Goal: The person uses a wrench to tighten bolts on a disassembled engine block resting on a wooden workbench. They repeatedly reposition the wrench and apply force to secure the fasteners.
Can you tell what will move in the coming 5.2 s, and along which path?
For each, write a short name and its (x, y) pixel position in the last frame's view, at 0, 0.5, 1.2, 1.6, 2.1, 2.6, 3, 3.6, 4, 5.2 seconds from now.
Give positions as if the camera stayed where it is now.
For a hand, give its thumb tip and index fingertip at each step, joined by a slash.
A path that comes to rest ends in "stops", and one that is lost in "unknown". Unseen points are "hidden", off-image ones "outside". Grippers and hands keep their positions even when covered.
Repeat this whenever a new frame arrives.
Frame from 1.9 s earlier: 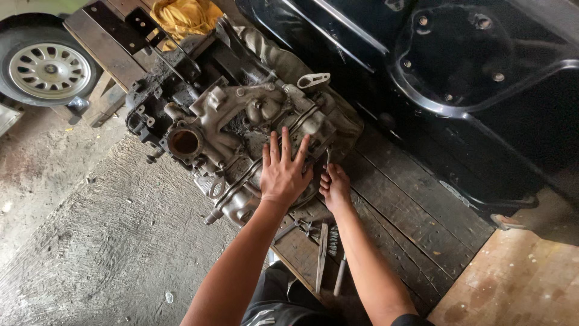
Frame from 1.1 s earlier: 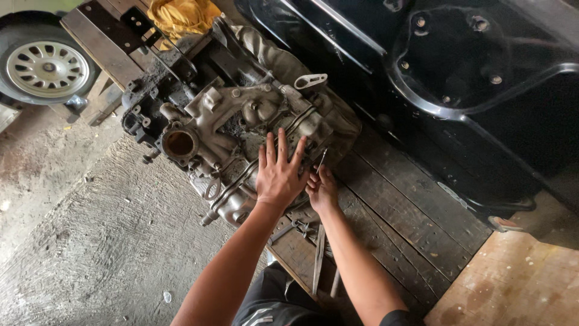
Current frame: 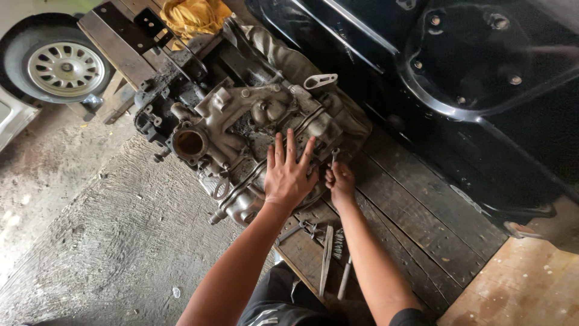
silver combination wrench: (334, 162) (334, 161) (352, 152) (343, 170) (334, 165) (332, 165) (328, 166) (328, 162) (337, 158) (332, 163)
right hand: (336, 163)/(332, 167) (336, 160)/(331, 163) (358, 153)/(367, 147) (348, 177)/(343, 181) (338, 170)/(333, 175) (334, 169)/(329, 175) (331, 169)/(324, 174) (330, 164)/(320, 169) (339, 160)/(337, 166) (333, 168)/(327, 174)

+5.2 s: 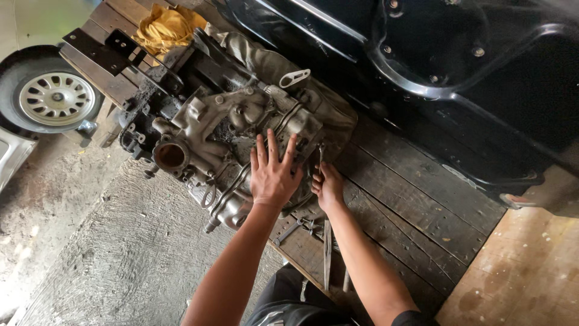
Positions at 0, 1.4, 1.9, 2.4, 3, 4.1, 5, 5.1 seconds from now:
silver combination wrench: (321, 158) (315, 158) (325, 156) (330, 160) (321, 158) (334, 145) (321, 157) (320, 158)
right hand: (323, 163)/(318, 169) (318, 157)/(312, 165) (326, 157)/(325, 163) (334, 161)/(329, 167) (322, 161)/(317, 167) (336, 146)/(338, 149) (324, 160)/(319, 167) (324, 160)/(319, 167)

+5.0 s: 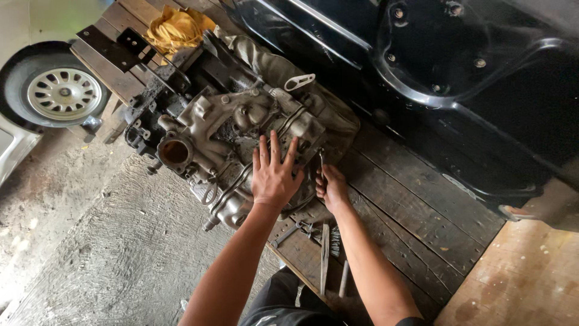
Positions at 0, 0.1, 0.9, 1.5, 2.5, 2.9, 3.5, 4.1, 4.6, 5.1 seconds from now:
silver combination wrench: (322, 163) (321, 163) (316, 162) (335, 151) (321, 165) (320, 164) (316, 160) (331, 158) (356, 187) (396, 230)
right hand: (325, 165)/(320, 172) (325, 166)/(320, 173) (320, 161)/(311, 166) (334, 152)/(336, 153) (324, 167)/(317, 170) (323, 167)/(315, 170) (317, 164)/(312, 164) (334, 160)/(332, 167) (360, 193)/(355, 194) (400, 240)/(393, 231)

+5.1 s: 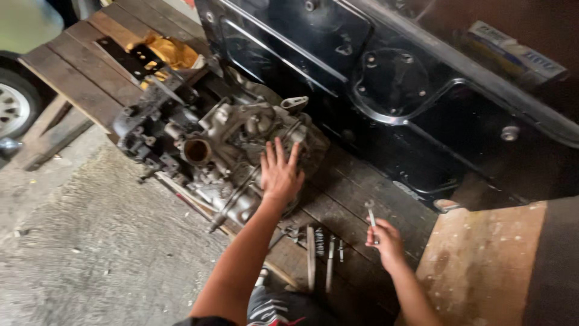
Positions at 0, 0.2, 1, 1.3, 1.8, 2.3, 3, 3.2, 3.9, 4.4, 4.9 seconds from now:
silver combination wrench: (372, 221) (369, 227) (347, 262) (341, 273) (306, 256) (324, 254) (310, 253) (308, 253) (309, 244) (311, 249) (311, 249)
gray steel wrench: (277, 238) (277, 238) (277, 238) (277, 238) (277, 238) (277, 238) (277, 238) (275, 239) (268, 241) (268, 245) (286, 253)
left hand: (302, 171)/(296, 140) (306, 169)/(298, 140) (271, 242)/(276, 231) (278, 249)/(282, 237) (292, 254)/(291, 235) (304, 244)/(308, 228) (285, 221)/(295, 206) (296, 246)/(306, 232) (268, 246)/(265, 234) (270, 252)/(266, 245) (285, 252)/(285, 253)
right hand: (376, 228)/(369, 223) (375, 234)/(368, 227) (347, 273)/(347, 264) (339, 282)/(337, 278) (301, 260)/(302, 261) (321, 258)/(319, 258) (308, 262)/(311, 257) (305, 261)/(309, 257) (304, 261)/(310, 253) (289, 266)/(292, 262) (287, 264)/(286, 260)

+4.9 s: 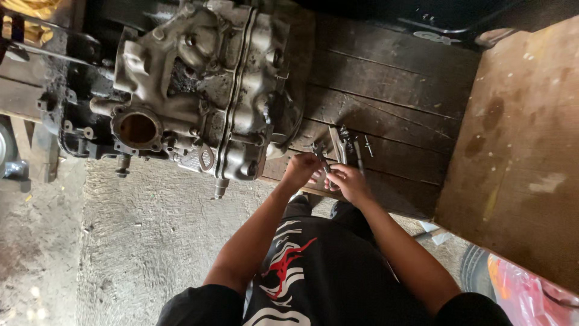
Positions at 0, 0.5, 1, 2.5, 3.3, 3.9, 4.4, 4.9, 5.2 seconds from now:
gray steel wrench: (324, 164) (354, 142) (315, 79) (301, 73) (313, 45) (332, 55) (305, 72) (298, 74) (299, 74)
left hand: (322, 164)/(322, 165) (334, 136)/(325, 112) (300, 75)/(269, 26) (298, 71)/(274, 31) (297, 72)/(275, 34) (300, 68)/(276, 28) stops
right hand: (329, 175)/(326, 171) (356, 148)/(357, 152) (320, 82)/(318, 88) (304, 69)/(300, 77) (313, 42)/(316, 38) (338, 55)/(334, 60) (311, 72)/(308, 79) (304, 72)/(300, 79) (304, 70)/(298, 77)

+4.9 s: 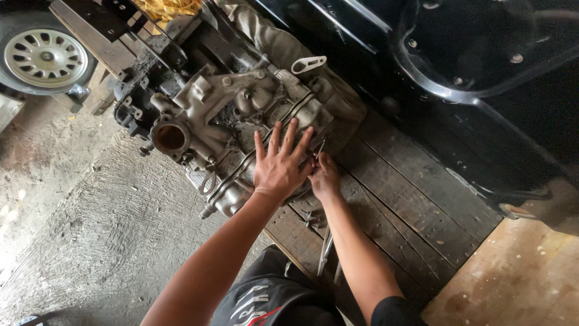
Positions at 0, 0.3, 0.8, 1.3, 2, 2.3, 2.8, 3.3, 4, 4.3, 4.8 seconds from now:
gray steel wrench: (319, 152) (321, 151) (340, 141) (351, 149) (330, 146) (329, 144) (337, 140) (340, 139) (334, 223) (318, 232) (339, 230)
left hand: (313, 164)/(310, 127) (313, 163)/(310, 126) (311, 160)/(309, 123) (311, 162)/(304, 110) (312, 161)/(307, 111) (308, 157)/(306, 112) (310, 158)/(307, 114) (309, 155)/(308, 113) (322, 217)/(335, 200) (298, 228)/(303, 210) (295, 225)/(298, 210)
right hand: (324, 154)/(319, 157) (326, 152)/(319, 153) (347, 141)/(348, 140) (353, 156)/(350, 157) (335, 152)/(333, 154) (334, 149)/(332, 150) (340, 144)/(341, 139) (351, 141)/(355, 136) (333, 229)/(336, 225) (318, 236)/(321, 234) (333, 236)/(343, 236)

